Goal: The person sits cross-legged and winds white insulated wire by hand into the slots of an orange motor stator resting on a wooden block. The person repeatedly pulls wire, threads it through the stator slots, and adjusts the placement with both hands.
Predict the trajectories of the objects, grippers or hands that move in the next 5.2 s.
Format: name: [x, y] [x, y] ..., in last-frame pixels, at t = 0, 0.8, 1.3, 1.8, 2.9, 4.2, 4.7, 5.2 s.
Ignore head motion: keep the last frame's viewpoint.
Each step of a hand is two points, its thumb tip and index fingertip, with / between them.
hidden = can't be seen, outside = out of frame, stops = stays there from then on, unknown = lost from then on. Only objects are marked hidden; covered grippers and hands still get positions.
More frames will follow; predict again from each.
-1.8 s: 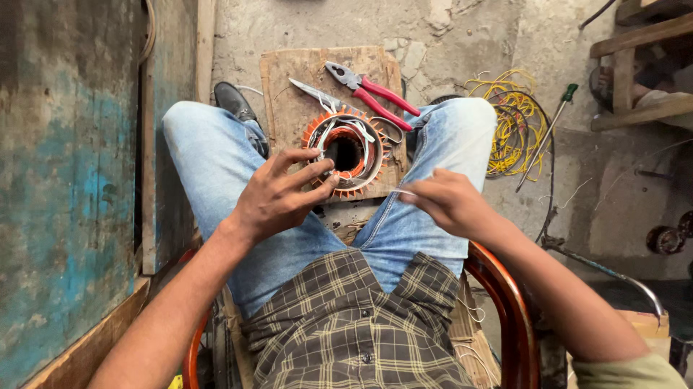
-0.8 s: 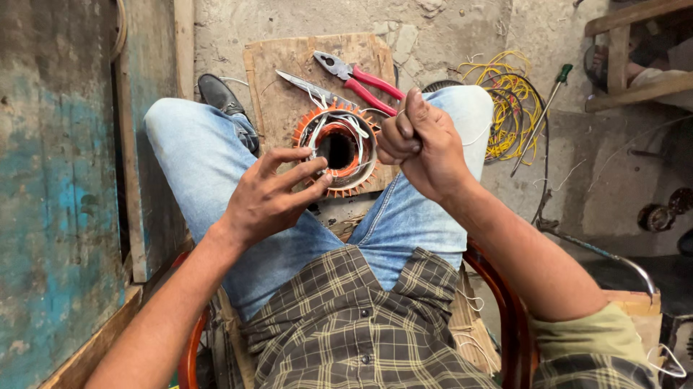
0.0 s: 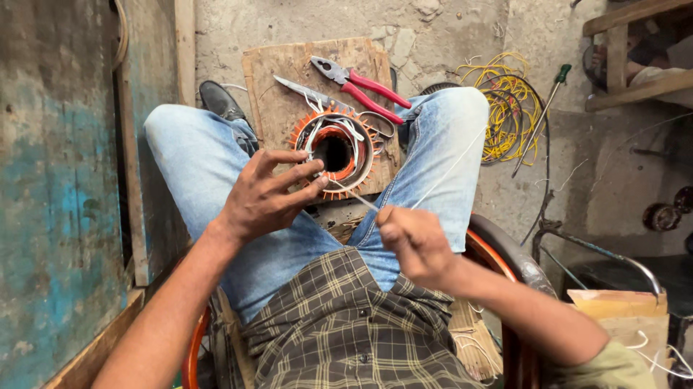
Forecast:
orange motor stator: [332, 152] [333, 153] [330, 153] [336, 155] [335, 157] [335, 157] [340, 157] [343, 164]
long white binding wire: [374, 207] [425, 127] [423, 169] [371, 230] [420, 113] [380, 226] [376, 236] [390, 249]
left hand: [309, 193]/[324, 184] [319, 202]/[331, 170] [319, 199]/[328, 173] [315, 198]/[332, 176] [327, 202]/[330, 175] [319, 192]/[325, 184] [330, 196]/[343, 173] [331, 205]/[341, 181]
right hand: [378, 231]/[387, 241] [366, 89]/[366, 120] [394, 192]/[400, 208] [374, 259]/[385, 267] [353, 61]/[354, 104] [379, 257]/[396, 259] [373, 281]/[393, 276] [354, 292]/[377, 293]

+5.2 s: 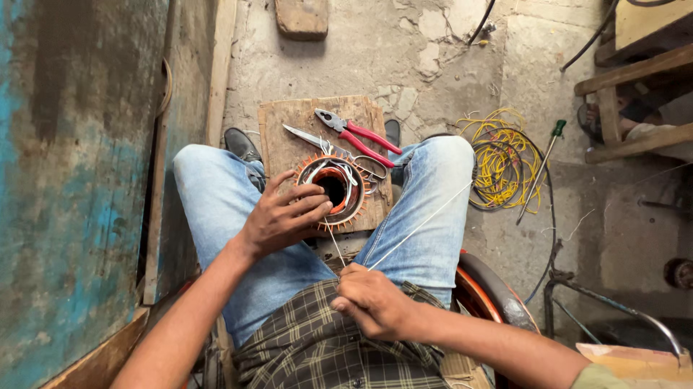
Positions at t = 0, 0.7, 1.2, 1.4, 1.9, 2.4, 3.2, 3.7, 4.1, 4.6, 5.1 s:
long white binding wire: [368, 268] [366, 307] [461, 247] [356, 259] [353, 241] [388, 235] [465, 246] [384, 259] [359, 246] [375, 234] [336, 239]
left hand: [322, 229]/[331, 207] [361, 318]/[354, 306] [346, 284]/[347, 266] [345, 285]/[344, 252] [338, 278]/[344, 273] [348, 280]/[352, 279] [337, 278]/[330, 281] [340, 284]/[339, 262] [330, 271]/[332, 272] [339, 278]/[338, 278] [339, 282]/[336, 277]
right hand: [332, 306]/[355, 310] [379, 312]/[392, 296] [588, 196]/[584, 183] [429, 251]/[425, 212] [362, 290]/[347, 214] [377, 275]/[364, 226] outside [356, 284]/[353, 275] [369, 272]/[376, 266] [365, 267]/[377, 258] [344, 209]/[358, 205]

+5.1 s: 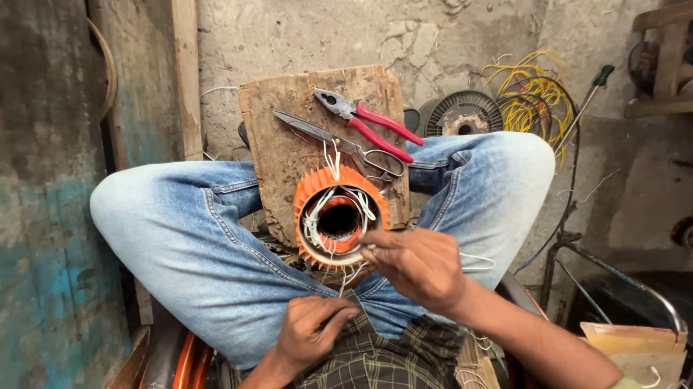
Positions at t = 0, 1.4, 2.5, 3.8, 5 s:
long white binding wire: [352, 276] [340, 275] [332, 263] [337, 267] [415, 293]
left hand: [355, 312]/[351, 307] [349, 313]/[343, 312] [337, 281]/[322, 265] [352, 289]/[354, 282] [419, 361]/[419, 353]
right hand: [363, 253]/[382, 253] [366, 259]/[370, 244] [348, 225]/[337, 207] [346, 242]/[343, 229] [562, 252]/[577, 240]

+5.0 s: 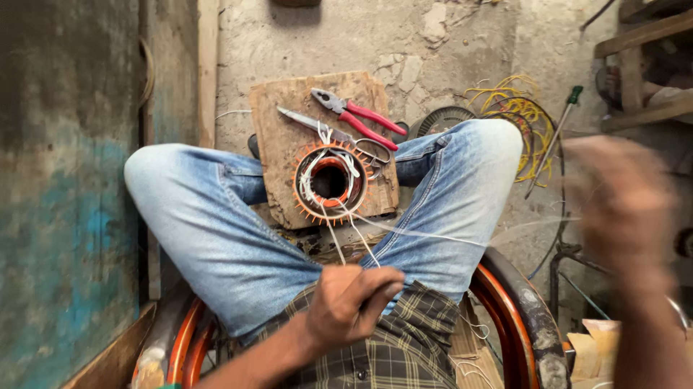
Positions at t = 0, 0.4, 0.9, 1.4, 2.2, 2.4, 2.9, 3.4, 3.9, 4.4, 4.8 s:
long white binding wire: [395, 230] [368, 233] [343, 185] [335, 155] [391, 221] [395, 223] [394, 220] [367, 224] [415, 221] [394, 174] [508, 180]
left hand: [399, 287]/[397, 275] [391, 262]/[391, 250] [329, 221]/[328, 187] [325, 230]/[325, 197] [311, 217]/[324, 202] [306, 214]/[329, 206] [316, 223]/[329, 209] [311, 219]/[327, 206] [310, 219]/[325, 210] [306, 217]/[326, 208] [306, 214]/[327, 206]
right hand: [525, 192]/[532, 174] [367, 255]/[358, 238] [351, 185]/[346, 190] [337, 167]/[338, 171] [348, 237]/[345, 234] [347, 248]/[343, 242] [345, 266]/[337, 259] [377, 238]/[370, 216] [461, 236]/[451, 241] [449, 111]/[433, 133] [489, 198]/[483, 191]

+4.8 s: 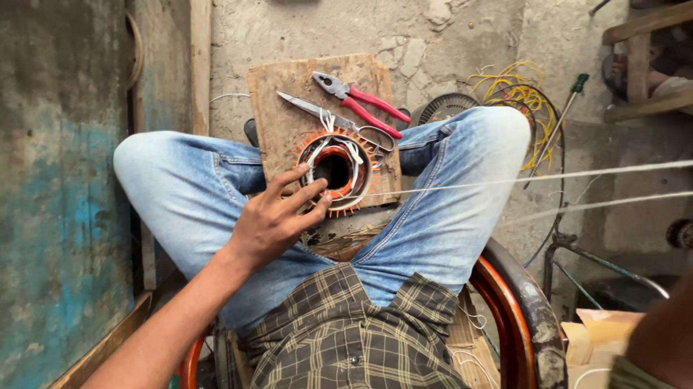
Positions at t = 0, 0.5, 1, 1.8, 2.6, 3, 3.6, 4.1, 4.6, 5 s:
long white binding wire: [520, 179] [468, 192] [436, 160] [431, 161] [395, 231] [402, 218] [402, 201] [386, 225] [424, 279] [535, 236]
left hand: [304, 207]/[327, 200] [306, 213]/[323, 203] [307, 212]/[326, 200] [306, 210]/[323, 198] [312, 210]/[326, 194] [332, 208]/[346, 179] [326, 215]/[341, 186] [323, 211]/[345, 181] [362, 320]/[362, 313] [350, 286]/[347, 269]
right hand: [499, 198]/[492, 190] [399, 215]/[410, 170] [367, 134]/[349, 151] [355, 134]/[363, 167] [349, 278]/[372, 283] [339, 284]/[365, 283] [343, 269]/[361, 275] [316, 301]/[337, 293] [452, 262]/[455, 253] [677, 223]/[651, 181]

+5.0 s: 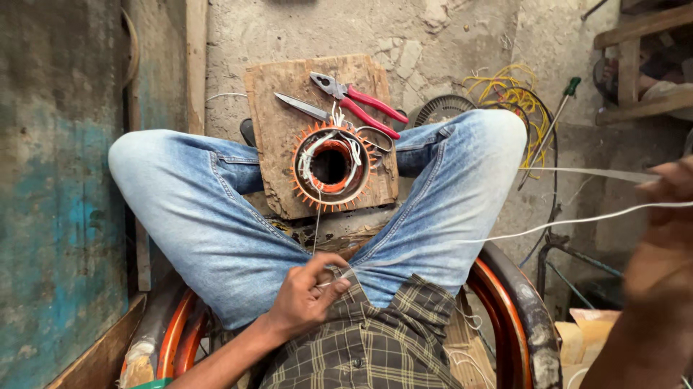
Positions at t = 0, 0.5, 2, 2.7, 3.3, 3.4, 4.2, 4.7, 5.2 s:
long white binding wire: [531, 230] [413, 239] [379, 236] [335, 219] [318, 218] [318, 218] [316, 220] [321, 220] [324, 225]
left hand: [348, 282]/[345, 265] [353, 280]/[356, 280] [347, 271]/[346, 265] [336, 255]/[337, 260] [335, 259]/[332, 264] [335, 260]/[332, 265] [335, 261]/[333, 264] [335, 257]/[333, 261] [338, 256]/[337, 257]
right hand: [666, 216]/[640, 176] [375, 318]/[362, 234] [363, 275]/[365, 262] [356, 186]/[363, 173] [348, 185]/[353, 169] [348, 185]/[352, 169] [346, 184]/[354, 171] [346, 177]/[336, 162] [339, 177]/[338, 168]

